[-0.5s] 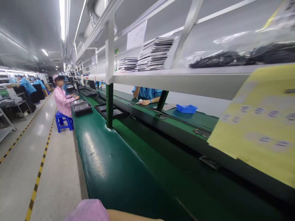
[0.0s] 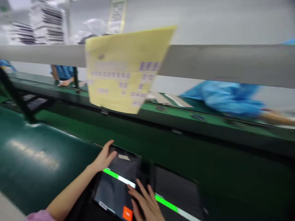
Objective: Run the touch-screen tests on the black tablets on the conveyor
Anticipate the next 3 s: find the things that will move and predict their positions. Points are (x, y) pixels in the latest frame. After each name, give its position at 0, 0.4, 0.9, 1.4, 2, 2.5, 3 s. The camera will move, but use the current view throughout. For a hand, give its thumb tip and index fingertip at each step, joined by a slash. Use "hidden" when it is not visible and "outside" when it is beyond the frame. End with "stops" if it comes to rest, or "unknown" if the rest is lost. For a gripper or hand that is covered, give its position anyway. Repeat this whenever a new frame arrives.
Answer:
right hand: (136, 206)/(129, 195) (151, 194)/(144, 184) (203, 210)/(230, 205) (202, 203)/(214, 193) (191, 197)/(215, 192) (193, 201)/(217, 194) (197, 205)/(215, 194)

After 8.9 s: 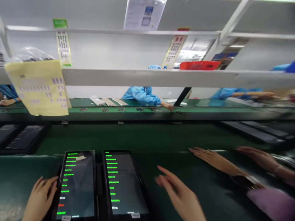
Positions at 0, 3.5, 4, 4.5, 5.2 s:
black tablet with tape strip: (77, 185) (102, 195) (81, 191) (78, 192) (85, 187)
black tablet: (124, 184) hidden hidden hidden (126, 177)
left hand: (58, 184)/(59, 178) (74, 217)/(79, 193) (60, 175)/(68, 164) (61, 178)/(62, 166) (64, 205)/(66, 185)

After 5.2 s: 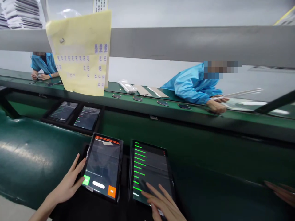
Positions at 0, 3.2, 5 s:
left hand: (83, 174)/(86, 158) (67, 192)/(66, 163) (76, 169)/(67, 153)
right hand: (152, 205)/(145, 198) outside outside/(177, 216)

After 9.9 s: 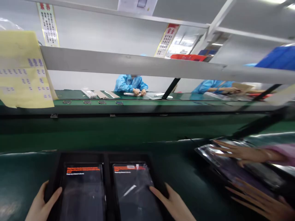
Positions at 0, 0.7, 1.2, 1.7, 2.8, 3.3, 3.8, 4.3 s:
black tablet: (83, 193) (75, 205) (73, 210) (74, 196) (75, 183) stops
black tablet: (136, 192) (125, 187) (120, 180) (118, 176) stops
black two-slot tray: (108, 187) (99, 193) stops
right hand: (157, 187)/(157, 186) (113, 160)/(118, 171) (108, 171)/(106, 152) (112, 177)/(111, 159) (120, 182)/(115, 185) (121, 182)/(115, 183) (120, 180)/(116, 181) (122, 181)/(117, 176)

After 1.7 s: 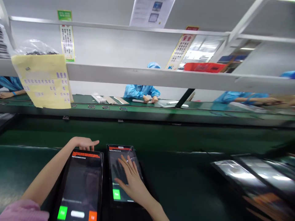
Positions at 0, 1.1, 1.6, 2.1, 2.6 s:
black tablet: (82, 186) (85, 173) stops
left hand: (100, 141)/(92, 152) (67, 189)/(64, 170) (76, 200)/(73, 175) (75, 202)/(68, 172) (76, 206)/(67, 174)
right hand: (117, 177)/(117, 160) (125, 182)/(120, 184) (126, 182)/(120, 182) (125, 180)/(121, 181) (127, 181)/(122, 177)

